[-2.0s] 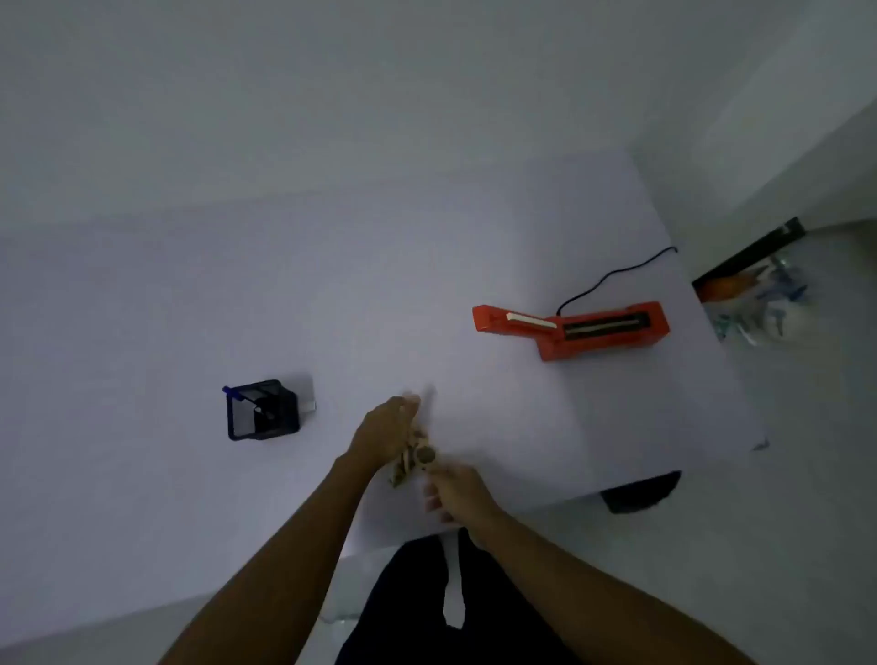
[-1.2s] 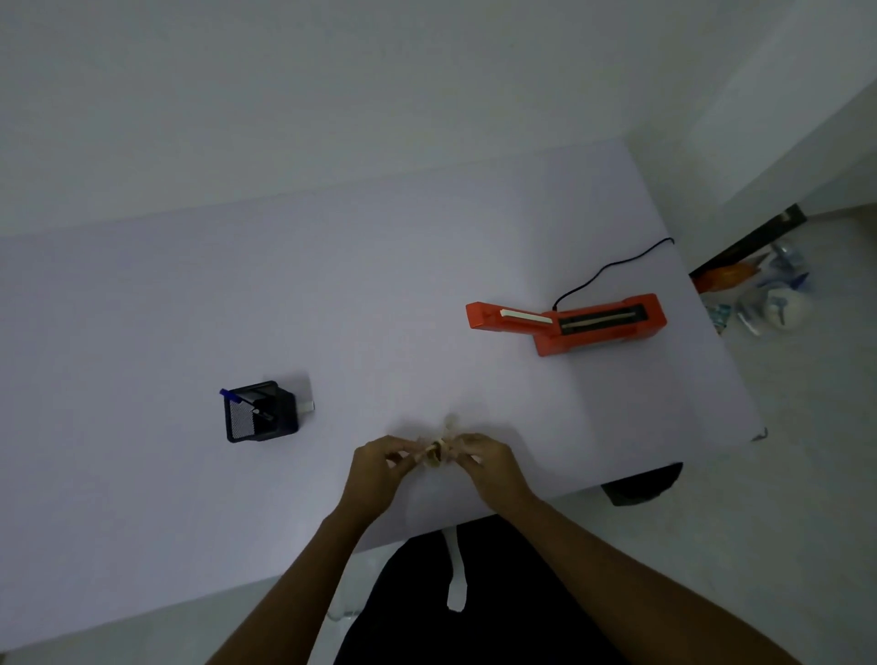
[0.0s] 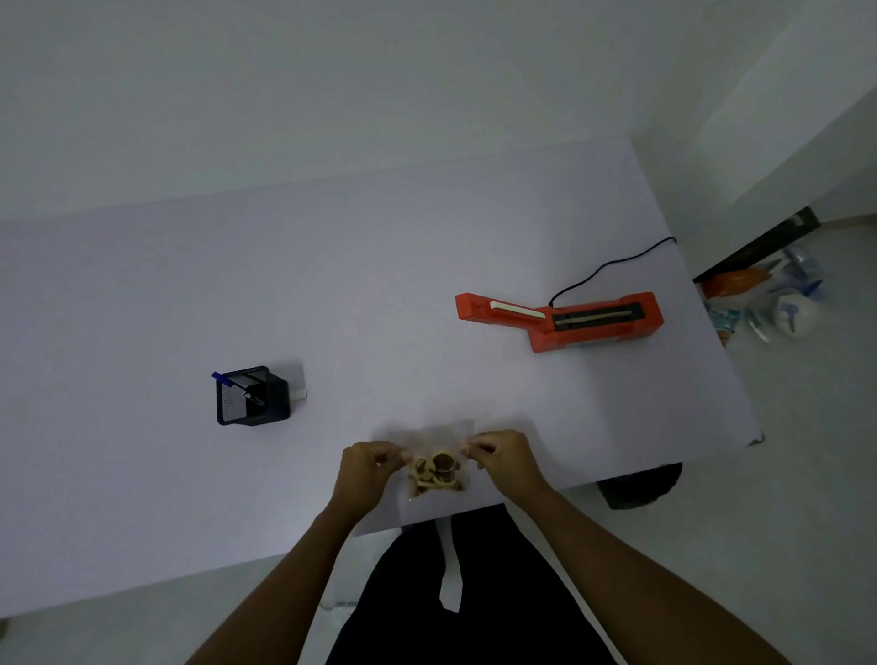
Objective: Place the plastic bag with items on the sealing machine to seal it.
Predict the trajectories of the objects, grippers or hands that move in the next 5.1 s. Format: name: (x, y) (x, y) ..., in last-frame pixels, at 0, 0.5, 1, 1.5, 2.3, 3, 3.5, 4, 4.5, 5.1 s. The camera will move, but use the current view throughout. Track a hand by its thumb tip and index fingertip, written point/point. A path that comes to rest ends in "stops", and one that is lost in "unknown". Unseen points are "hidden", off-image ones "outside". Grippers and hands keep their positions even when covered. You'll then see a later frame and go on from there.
clear plastic bag with small items: (436, 463) (430, 440) (435, 421) (430, 422) (432, 426) (431, 426) (431, 426) (429, 426) (434, 436) (426, 424)
left hand: (407, 457)/(410, 461) (403, 433)/(404, 438) (453, 454)/(434, 453) (480, 476)/(449, 434) (480, 495)/(451, 433) (480, 497)/(451, 435) (479, 496)/(450, 435) (480, 504)/(448, 441) (482, 507)/(449, 439) (481, 512)/(451, 437)
right hand: (466, 448)/(465, 453) (459, 434)/(465, 449) (456, 434)/(459, 447) (453, 397)/(433, 417) (454, 373)/(432, 388) (442, 355)/(420, 366) (439, 354)/(418, 369) (438, 356)/(418, 371) (421, 385)/(403, 404) (454, 403)/(433, 422)

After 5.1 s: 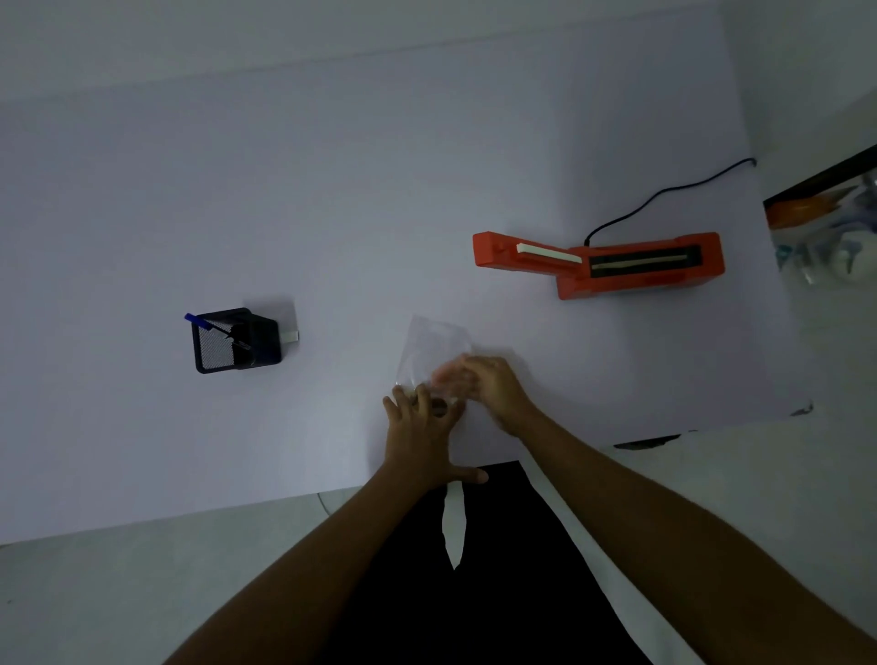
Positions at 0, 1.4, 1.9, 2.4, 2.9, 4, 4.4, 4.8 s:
clear plastic bag with small items: (430, 378) (430, 380) (430, 388) (485, 403) (632, 353) (664, 320) stops
left hand: (486, 477)/(458, 392) (487, 476)/(458, 396) (479, 447)/(454, 397) (467, 368)/(469, 379) (611, 316)/(617, 325) (634, 300)/(642, 306) (631, 300)/(640, 304) (564, 290)/(537, 279)
right hand: (463, 356)/(438, 377) (453, 359)/(459, 327) (461, 370)/(457, 372) (522, 380)/(516, 380) (675, 315)/(661, 333) (682, 300)/(669, 312) (676, 302)/(666, 312) (675, 303)/(667, 313)

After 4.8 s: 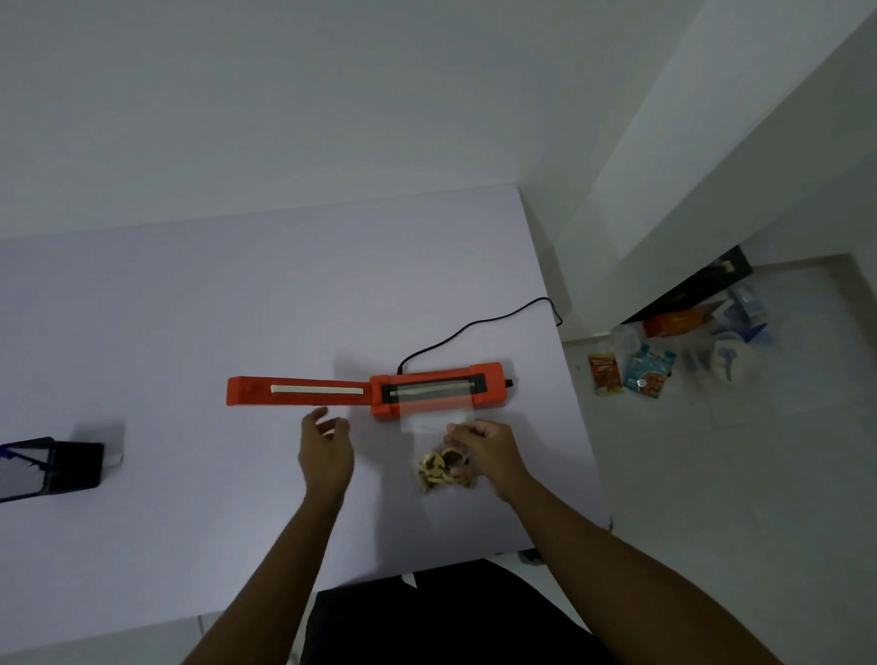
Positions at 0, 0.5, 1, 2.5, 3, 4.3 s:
orange sealing machine with hinged lid: (408, 392) (407, 392) (416, 390) (443, 386) stops
left hand: (343, 420)/(326, 408) (327, 416)/(297, 387) (366, 400)/(348, 371) (437, 396)/(437, 377) stops

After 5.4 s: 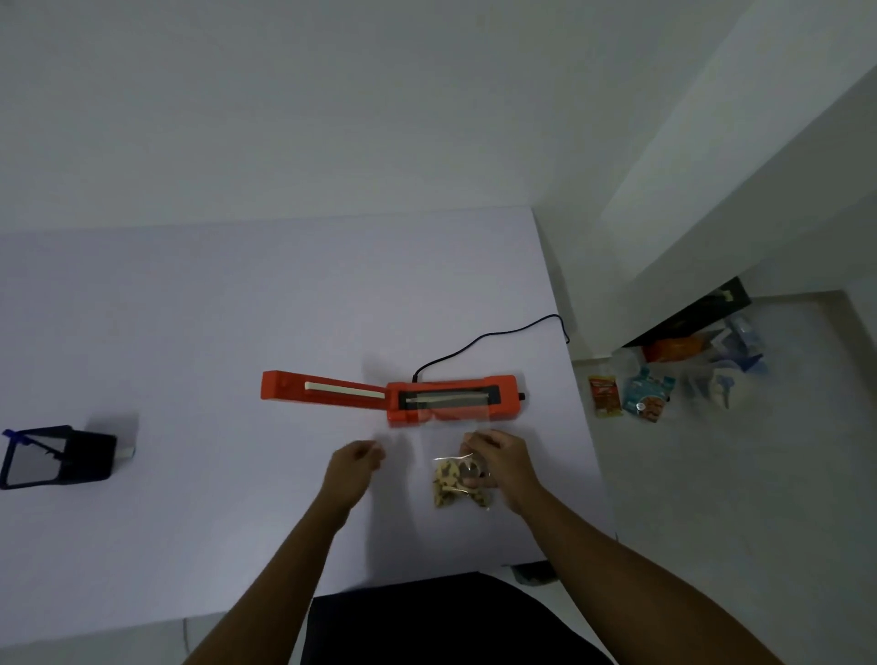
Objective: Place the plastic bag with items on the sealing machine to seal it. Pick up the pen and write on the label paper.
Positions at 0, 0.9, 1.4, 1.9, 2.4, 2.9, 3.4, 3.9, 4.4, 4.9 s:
clear plastic bag with small items: (459, 463) (419, 456) (249, 508) (172, 505) (219, 469) (198, 468) stops
black mesh pen holder: (58, 457) (58, 457) (58, 457) (58, 457) (58, 457) (58, 457) (58, 457) (60, 455) (17, 442) (11, 435)
blue pen: (33, 443) (33, 443) (33, 443) (33, 443) (33, 443) (33, 443) (33, 443) (41, 436) (73, 438) (50, 436)
left hand: (379, 449)/(381, 449) (384, 435)/(391, 444) (214, 483)/(220, 492) (137, 465)/(137, 470) (189, 479)/(184, 473) (127, 477)/(127, 484) outside outside outside outside
right hand: (466, 440)/(465, 445) (445, 439)/(439, 437) (286, 476)/(287, 475) (219, 482)/(218, 478) (251, 460)/(246, 452) (239, 449)/(263, 424) (43, 451)/(24, 437) (40, 461)/(12, 444) (32, 434)/(13, 452) (9, 426)/outside

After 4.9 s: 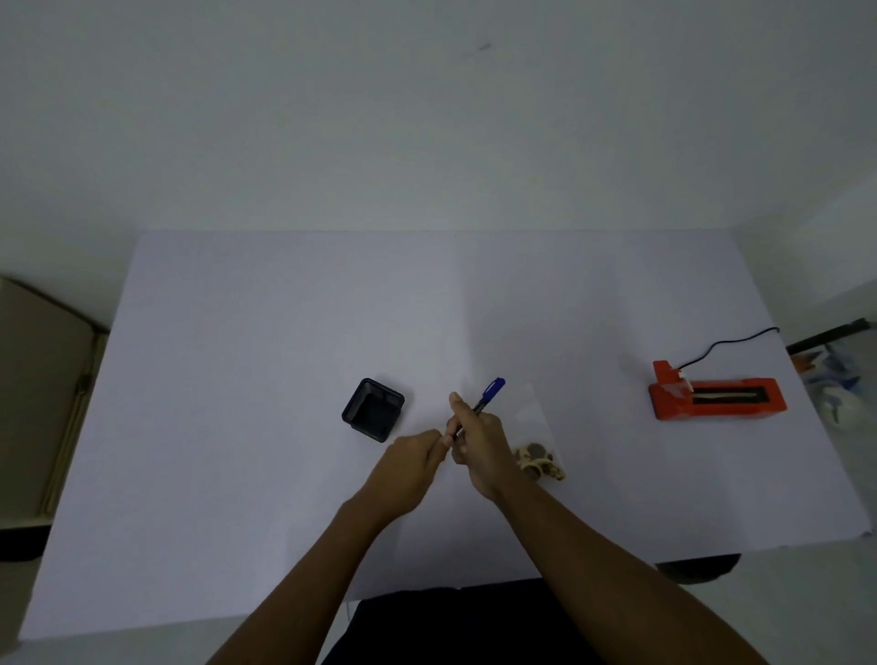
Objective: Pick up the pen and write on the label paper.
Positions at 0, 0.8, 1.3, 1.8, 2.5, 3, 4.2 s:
blue pen: (478, 407) (531, 405) (496, 439) (489, 442) (501, 437) (506, 430) (446, 435)
small blue pen cap: (435, 445) (403, 464) (390, 456) (396, 458) hidden hidden (410, 421)
left hand: (447, 436)/(441, 467) (397, 469)/(400, 482) (381, 465)/(380, 465) (390, 466)/(389, 468) (426, 445)/(423, 432) (420, 448)/(421, 442) (418, 448)/(419, 458)
right hand: (453, 397)/(451, 433) (513, 394)/(510, 416) (474, 430)/(472, 458) (470, 435)/(467, 461) (482, 431)/(480, 456) (488, 422)/(483, 446) (430, 419)/(428, 445)

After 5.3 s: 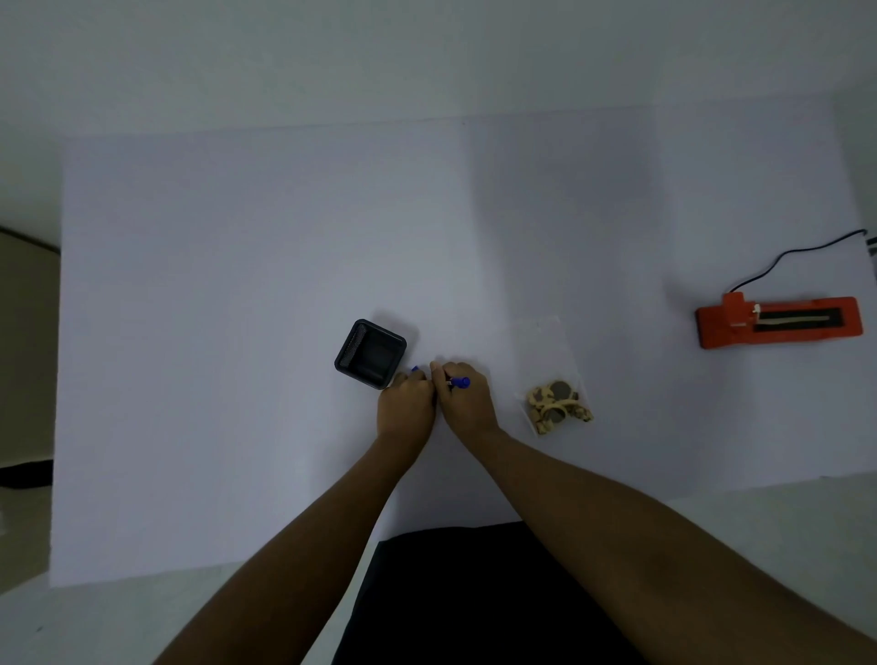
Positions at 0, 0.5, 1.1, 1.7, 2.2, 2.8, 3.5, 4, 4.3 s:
blue pen: (454, 381) (458, 379) (456, 382) (456, 387) (456, 384) (458, 382) (460, 383) (465, 389) (486, 404)
left hand: (421, 393)/(424, 398) (426, 396)/(428, 402) (423, 394)/(425, 404) (421, 393)/(423, 402) (421, 393)/(424, 398) (421, 392)/(426, 403) (424, 391)/(427, 402) (427, 404)/(428, 412) (413, 411)/(400, 392)
right hand: (439, 367)/(442, 391) (447, 366)/(449, 388) (447, 370)/(447, 390) (445, 373)/(443, 394) (445, 371)/(442, 388) (450, 369)/(449, 392) (449, 372)/(450, 395) (447, 376)/(450, 402) (471, 388)/(478, 412)

